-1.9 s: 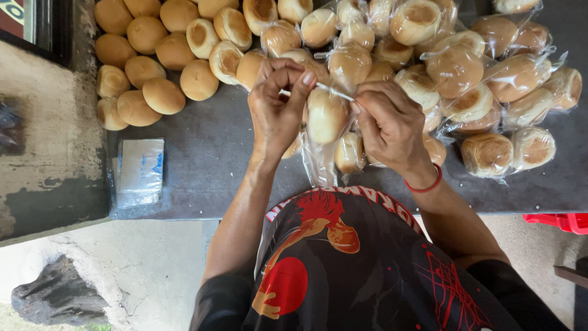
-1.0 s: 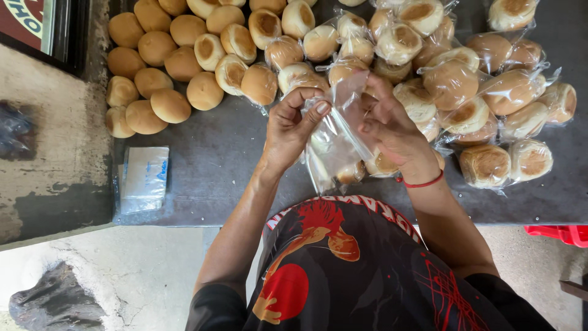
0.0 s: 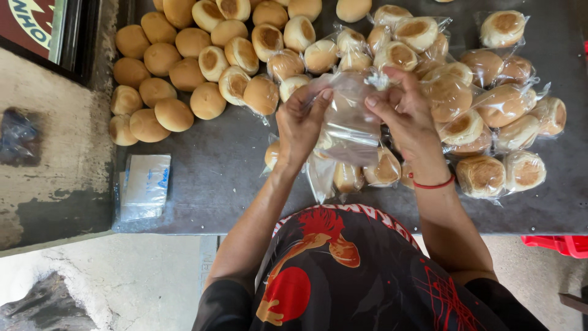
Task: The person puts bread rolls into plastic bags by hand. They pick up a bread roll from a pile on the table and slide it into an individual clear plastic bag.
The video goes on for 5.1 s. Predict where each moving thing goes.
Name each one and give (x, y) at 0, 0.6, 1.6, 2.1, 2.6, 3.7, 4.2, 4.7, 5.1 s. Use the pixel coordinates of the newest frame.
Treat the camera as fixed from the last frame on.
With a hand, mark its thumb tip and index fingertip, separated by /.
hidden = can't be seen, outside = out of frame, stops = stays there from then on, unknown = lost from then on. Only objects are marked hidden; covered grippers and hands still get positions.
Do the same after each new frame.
bread roll: (354, 7) (354, 7) (354, 7) (354, 7) (354, 7) (312, 46) (333, 101) (335, 159) (363, 170)
clear plastic bag: (347, 120) (295, 130) (316, 130) (321, 124) (316, 111) (302, 80) (333, 105) (332, 145) (357, 163)
left hand: (336, 97)/(335, 88) (294, 104)/(305, 98) (312, 90)/(302, 86) (315, 96)/(317, 99) (298, 92)/(292, 89) (308, 95)/(297, 63) (318, 111)/(320, 62) (311, 121)/(313, 101) (324, 128)/(327, 123)
right hand: (372, 102)/(383, 73) (293, 136)/(310, 142) (329, 96)/(333, 110) (340, 85)/(352, 95) (348, 90)/(345, 89) (323, 50)/(318, 22) (333, 131)/(321, 79) (356, 126)/(351, 130) (374, 126)/(374, 133)

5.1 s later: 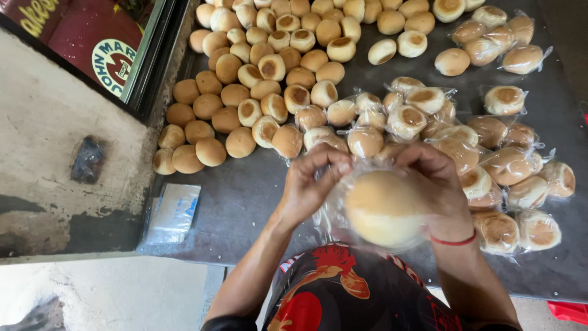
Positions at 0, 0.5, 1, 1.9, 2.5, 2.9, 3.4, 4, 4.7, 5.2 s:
bread roll: (386, 207) (371, 168) (357, 212) (350, 181) (382, 136) (390, 55) stops
bread roll: (452, 62) (452, 62) (452, 62) (452, 62) (452, 62) (452, 62) (452, 62) (452, 62) (452, 62) (434, 63)
clear plastic bag: (381, 198) (367, 168) (352, 201) (349, 177) (379, 137) hidden hidden hidden hidden hidden
clear plastic bag: hidden hidden hidden (329, 216) (330, 190) (340, 182) (352, 160) (357, 181) (342, 140) (305, 118)
left hand: (352, 167)/(354, 163) (352, 162)/(350, 155) (344, 161)/(352, 162) (349, 155)/(351, 155) (340, 152)/(329, 130) (343, 146)/(341, 143) (346, 155)/(335, 134) (355, 159)/(357, 162) (330, 136)/(329, 136) (320, 144)/(330, 133)
right hand: (395, 169)/(396, 175) (385, 156)/(387, 152) (356, 176)/(353, 173) (358, 163)/(357, 152) (416, 134)/(412, 136) (363, 156)/(358, 154) (375, 149)/(383, 148) (358, 167)/(368, 160) (466, 54)/(471, 66) (426, 71)/(454, 58)

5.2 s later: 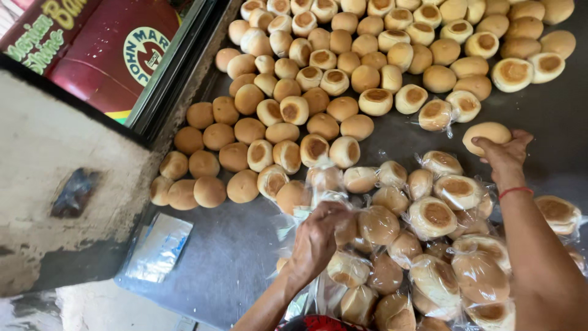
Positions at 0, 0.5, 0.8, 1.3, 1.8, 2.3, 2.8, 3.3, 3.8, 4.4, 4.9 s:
bread roll: (487, 138) (384, 237) (368, 256) (353, 266) (399, 296) (364, 225) (358, 294) (353, 281) (398, 258) (390, 136) (390, 136)
clear plastic bag: (323, 188) (320, 228) (329, 247) (350, 278) (401, 317) (358, 248) (352, 316) (345, 312) (392, 292) hidden hidden
clear plastic bag: hidden hidden hidden hidden hidden hidden hidden hidden (315, 329) (353, 298) (344, 301)
left hand: (334, 226)/(349, 218) (345, 258)/(352, 217) (341, 267)/(350, 232) (326, 282)/(356, 277) (340, 313)/(344, 306) (338, 264)/(336, 260) (349, 305)/(350, 291) (345, 294)/(348, 287) (314, 252)/(309, 232) (353, 289)/(355, 274) (348, 284)/(345, 281)
right hand: (474, 141)/(511, 133) (379, 262)/(401, 213) (368, 280)/(365, 236) (380, 278)/(380, 260) outside (355, 298)/(355, 295) (368, 279)/(363, 274) (353, 293)/(355, 282) (447, 284)/(442, 285) (380, 300)/(375, 296) (375, 309)/(397, 301)

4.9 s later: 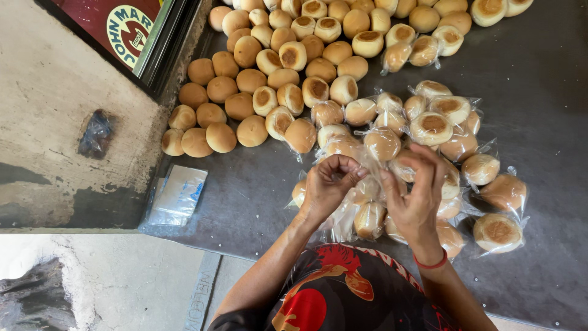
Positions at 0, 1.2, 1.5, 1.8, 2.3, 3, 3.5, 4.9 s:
bread roll: (344, 89) (349, 82) (354, 83) (344, 122) (372, 161) (371, 165) (407, 106) (351, 189)
clear plastic bag: (360, 184) (325, 181) (325, 166) (328, 162) (364, 155) (369, 164) (404, 115) (351, 188)
left hand: (363, 170)/(360, 171) (323, 160)/(325, 144) (324, 162)/(318, 142) (337, 157)/(322, 126) (342, 173)/(355, 135) (347, 176)/(374, 155) (368, 163)/(369, 159) (351, 167)/(355, 168)
right hand: (389, 169)/(407, 160) (335, 92)/(344, 66) (344, 86)/(362, 67) (354, 136)/(347, 102) (360, 181)/(372, 140) (390, 172)/(392, 142) (417, 165)/(417, 163) (361, 181)/(362, 163)

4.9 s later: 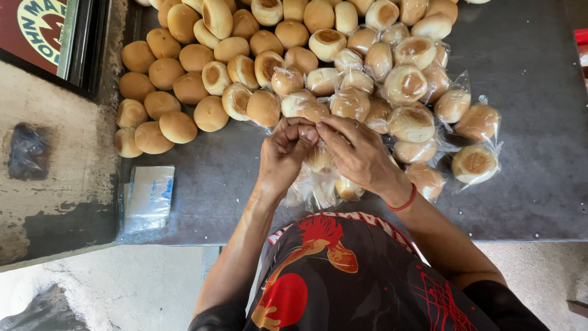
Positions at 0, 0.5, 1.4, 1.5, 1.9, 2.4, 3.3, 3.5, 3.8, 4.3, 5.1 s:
bread roll: (319, 156) (339, 143) (454, 137) stops
bread roll: (432, 28) (432, 28) (432, 28) (432, 28) (432, 28) (436, 23) (353, 91) (344, 104) (333, 115) (333, 110) (338, 151)
clear plastic bag: (319, 154) (339, 143) hidden hidden hidden hidden hidden hidden hidden hidden hidden
clear plastic bag: hidden (314, 177) (330, 158) (327, 163) (330, 133) (318, 111) (327, 103) (301, 107) (330, 114) (337, 127) (336, 142)
left hand: (313, 133)/(318, 132) (324, 121)/(316, 105) (326, 120)/(327, 120) (328, 124)/(331, 124) (312, 117)/(309, 110) (305, 118)/(312, 108) (321, 106)/(327, 65) (332, 119)/(339, 78) (314, 124)/(322, 87) (320, 128)/(318, 111) (322, 107)/(323, 105)
right hand: (326, 146)/(322, 127) (377, 121)/(375, 127) (348, 120)/(357, 115) (341, 129)/(354, 122) (376, 107)/(378, 103) (433, 41)/(444, 9) (347, 101)/(381, 57) (342, 119)/(346, 77) (336, 147)/(331, 113) (366, 135)/(357, 134) (359, 104)/(357, 101)

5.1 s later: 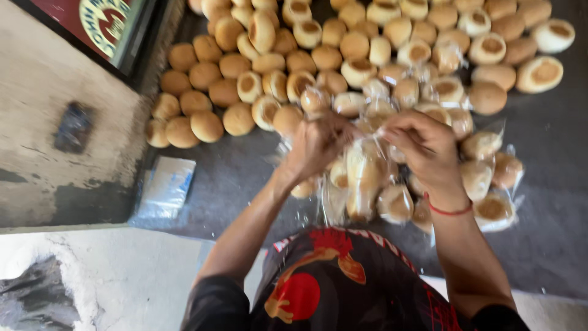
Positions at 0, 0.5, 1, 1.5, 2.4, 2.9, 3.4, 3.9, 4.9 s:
bread roll: (365, 175) (373, 171) (360, 169) (381, 163) (467, 141) stops
bread roll: (487, 97) (487, 97) (487, 97) (487, 97) (487, 97) (487, 97) (487, 97) (502, 90) (355, 103)
clear plastic bag: (365, 165) (374, 167) (362, 166) (383, 163) hidden hidden hidden hidden hidden
clear plastic bag: hidden hidden hidden (337, 197) (349, 176) (374, 168) (375, 167) (318, 146) (312, 150)
left hand: (356, 131)/(356, 129) (372, 152)/(371, 150) (365, 140)/(366, 138) (357, 132)/(356, 119) (355, 151)/(358, 146) (361, 164)/(356, 164) (365, 171)/(366, 168) (309, 148)/(319, 144) (319, 159)/(321, 142)
right hand: (393, 134)/(391, 131) (380, 133)/(376, 128) (362, 152)/(360, 139) (422, 147)/(421, 148) (389, 160)/(384, 150) (391, 161)/(389, 154) (392, 156)/(395, 155) (523, 70)/(550, 68) (344, 103)/(345, 89)

